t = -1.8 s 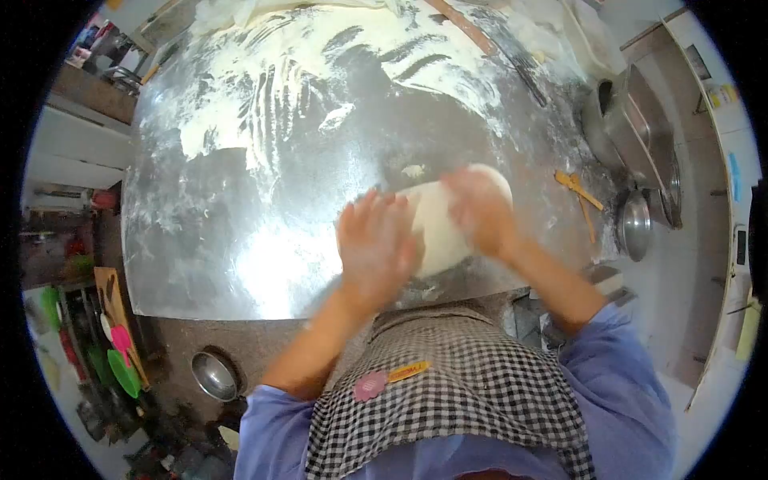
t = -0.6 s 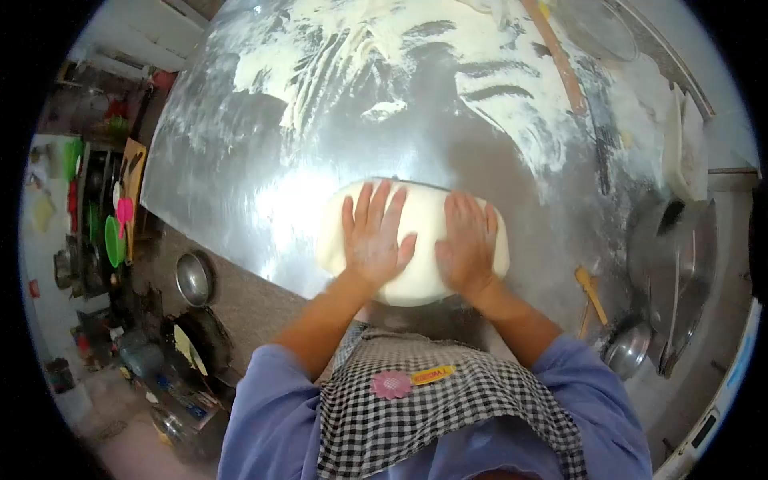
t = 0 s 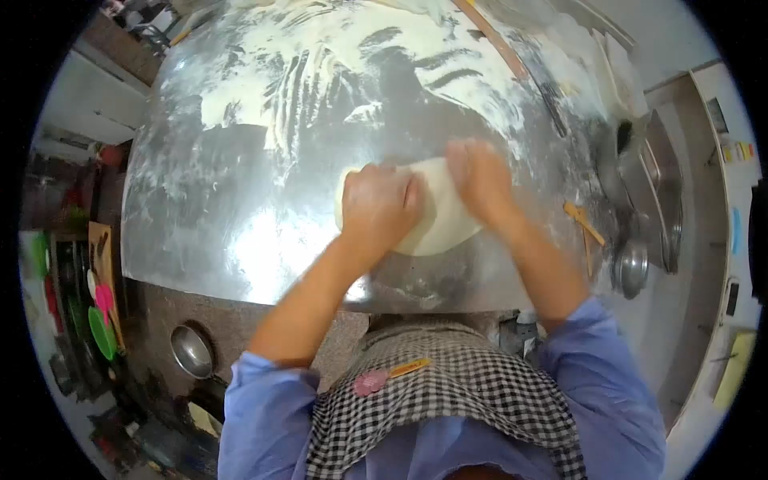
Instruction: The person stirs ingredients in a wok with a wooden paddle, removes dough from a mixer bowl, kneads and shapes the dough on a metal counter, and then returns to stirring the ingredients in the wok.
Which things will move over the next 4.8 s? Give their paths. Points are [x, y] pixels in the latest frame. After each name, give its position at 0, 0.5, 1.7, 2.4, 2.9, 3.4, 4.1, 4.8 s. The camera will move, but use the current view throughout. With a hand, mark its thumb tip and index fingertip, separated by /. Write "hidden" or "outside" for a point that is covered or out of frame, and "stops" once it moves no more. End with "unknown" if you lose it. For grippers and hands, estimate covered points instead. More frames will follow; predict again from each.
large lump of white dough: [422, 206] [405, 161] [423, 261] [426, 157] [409, 92] [405, 101] [401, 103] [410, 84]
left hand: [415, 186]/[405, 179] [371, 118]/[357, 99] [373, 290]/[329, 269] [300, 121]/[328, 124] [411, 62]/[407, 36] [406, 89]/[390, 58] [352, 68]/[336, 73] [327, 59]/[306, 42]
right hand: [444, 165]/[454, 155] [392, 108]/[397, 96] [496, 175]/[493, 144] [542, 141]/[520, 139] [403, 72]/[404, 51] [393, 97]/[395, 65] [476, 68]/[462, 77] [483, 47]/[479, 56]

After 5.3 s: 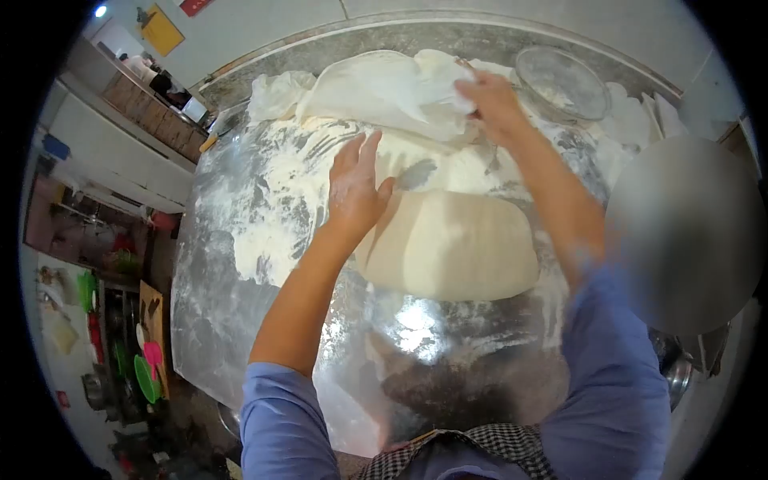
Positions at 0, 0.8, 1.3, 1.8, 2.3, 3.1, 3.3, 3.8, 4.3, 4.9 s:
thin white cloth: [390, 94] [501, 202] [450, 246] [427, 234] [427, 234] [427, 234] [427, 234] hidden hidden hidden
left hand: [390, 182]/[378, 134] [479, 198]/[491, 195] [344, 355]/[342, 356] [446, 371]/[460, 346] [447, 418]/[446, 400] outside outside outside outside outside
right hand: [457, 86]/[457, 85] [600, 247]/[588, 230] [602, 284]/[599, 277] [463, 402]/[455, 392] [389, 436]/[363, 379] outside outside outside outside outside

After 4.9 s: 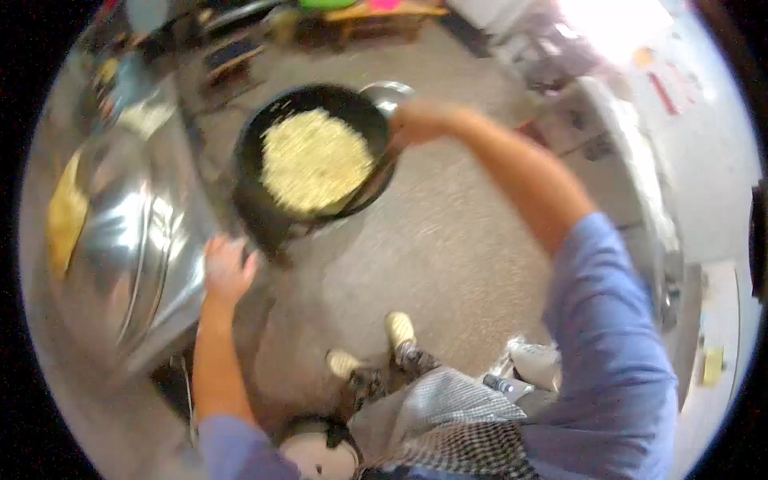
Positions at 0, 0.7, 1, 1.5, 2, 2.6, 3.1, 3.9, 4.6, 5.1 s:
long wooden-handled paddle: [372, 178] [341, 196] [339, 192] [379, 206] [389, 199] [332, 207] [329, 183] [422, 148] [341, 178] [362, 212]
left hand: [253, 256]/[242, 241] [262, 266]/[255, 230] stops
right hand: [393, 150]/[396, 140] [364, 227]/[365, 220] [354, 228]/[357, 233] [410, 275]/[417, 268] [433, 225]/[435, 229] [354, 235]/[354, 240] [336, 226]/[339, 226] [461, 148]/[462, 151] [367, 218]/[359, 215] [403, 235]/[396, 232]

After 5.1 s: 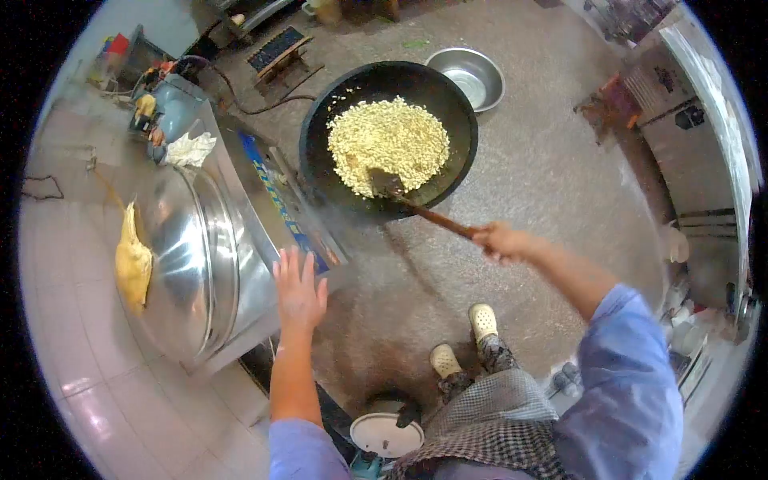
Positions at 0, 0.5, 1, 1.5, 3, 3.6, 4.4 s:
long wooden-handled paddle: [430, 215] [458, 160] [396, 159] [458, 189] [472, 146] [444, 91] [444, 91]
left hand: [321, 281]/[310, 255] [323, 281]/[311, 254] [325, 283]/[314, 254] [323, 282]/[313, 254] [324, 280]/[310, 250] [540, 129]/[519, 105] unknown
right hand: [475, 240]/[469, 234] [486, 149]/[488, 145] [424, 183]/[419, 178] [514, 185]/[511, 189] [535, 151]/[519, 141] [563, 34]/[554, 37] unknown

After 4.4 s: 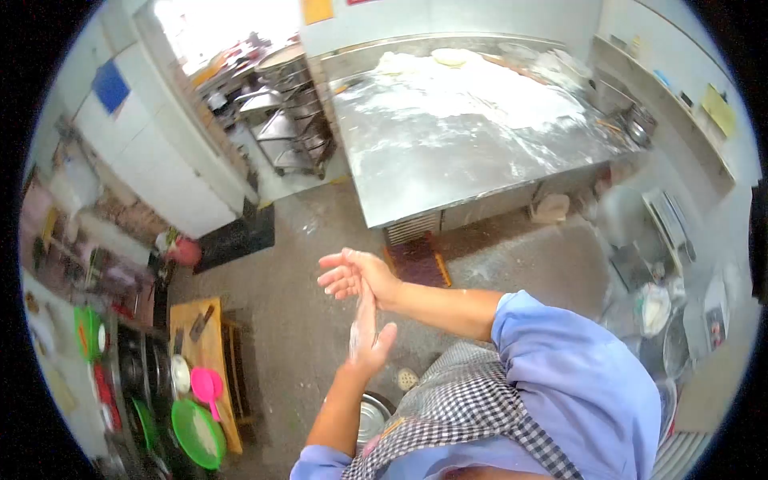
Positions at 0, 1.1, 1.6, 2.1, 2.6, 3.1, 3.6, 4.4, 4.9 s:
left hand: [393, 326]/[363, 283] [403, 118]/[393, 112] [254, 324]/[253, 322] outside [270, 434]/[273, 438] [303, 442]/[308, 440] outside outside outside
right hand: [345, 252]/[324, 265] [421, 97]/[405, 91] [308, 232]/[306, 231] [328, 266]/[331, 263] [225, 263]/[227, 262] [204, 315]/[208, 309] [196, 396]/[199, 395] [184, 462]/[186, 460] [210, 428]/[212, 426]

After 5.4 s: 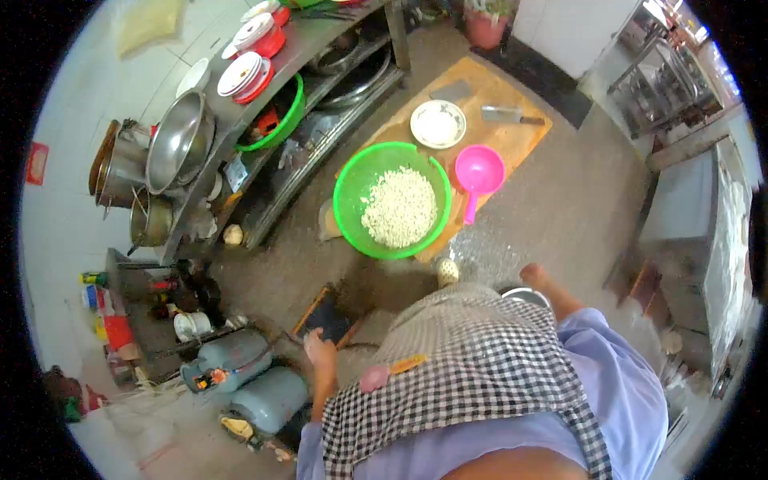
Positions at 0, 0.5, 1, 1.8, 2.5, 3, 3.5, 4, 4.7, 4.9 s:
long wooden-handled paddle: [509, 398] [509, 398] [509, 398] [509, 398] [509, 398] [512, 389] [435, 409] [420, 411] [409, 421] [408, 435]
left hand: [323, 338]/[320, 333] [311, 287]/[310, 288] [312, 241]/[306, 245] [359, 309]/[360, 305] [403, 312]/[401, 309] [447, 314]/[444, 313] [427, 335]/[430, 335] [384, 311]/[387, 307] [384, 289]/[387, 285] [419, 328]/[426, 326]
right hand: [521, 277]/[519, 275] [518, 306]/[516, 309] [403, 376]/[405, 376] [377, 433]/[375, 431] [482, 396]/[485, 394] [534, 377]/[537, 375] [417, 420]/[418, 416] [375, 414]/[377, 412] [366, 439]/[367, 440] [374, 466]/[375, 465]

